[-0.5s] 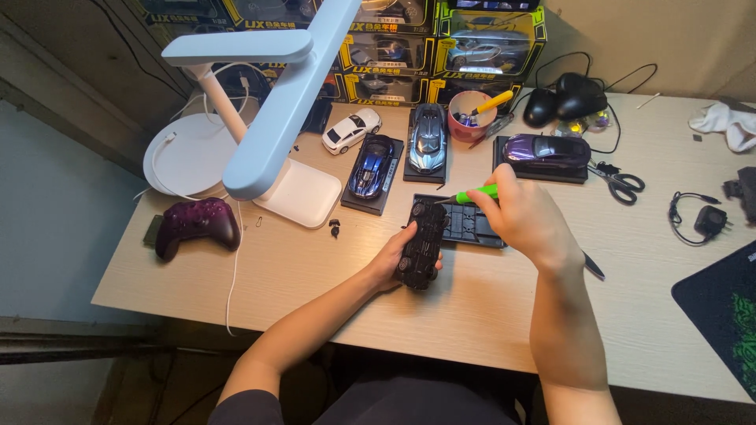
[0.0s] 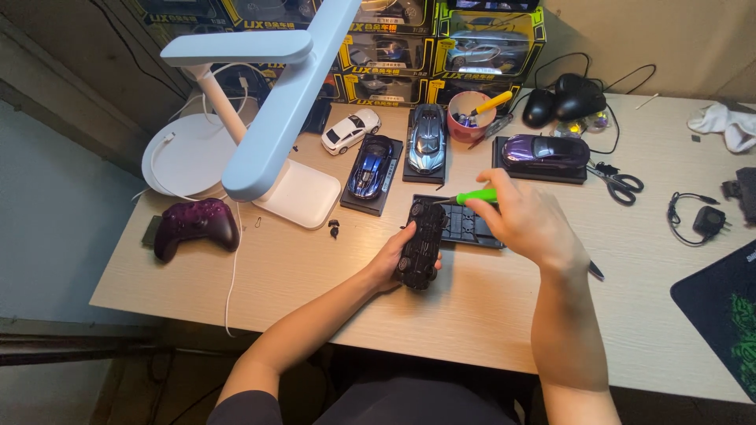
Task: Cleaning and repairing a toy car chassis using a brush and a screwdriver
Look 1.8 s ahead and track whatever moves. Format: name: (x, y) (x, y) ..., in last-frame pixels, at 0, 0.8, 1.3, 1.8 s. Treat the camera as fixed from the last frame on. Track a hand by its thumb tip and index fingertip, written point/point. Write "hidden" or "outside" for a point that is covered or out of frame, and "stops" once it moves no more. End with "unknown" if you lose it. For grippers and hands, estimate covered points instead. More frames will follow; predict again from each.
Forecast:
right hand: (477, 203)/(485, 183) (478, 199)/(487, 179) (474, 194)/(491, 188) (480, 189)/(511, 191)

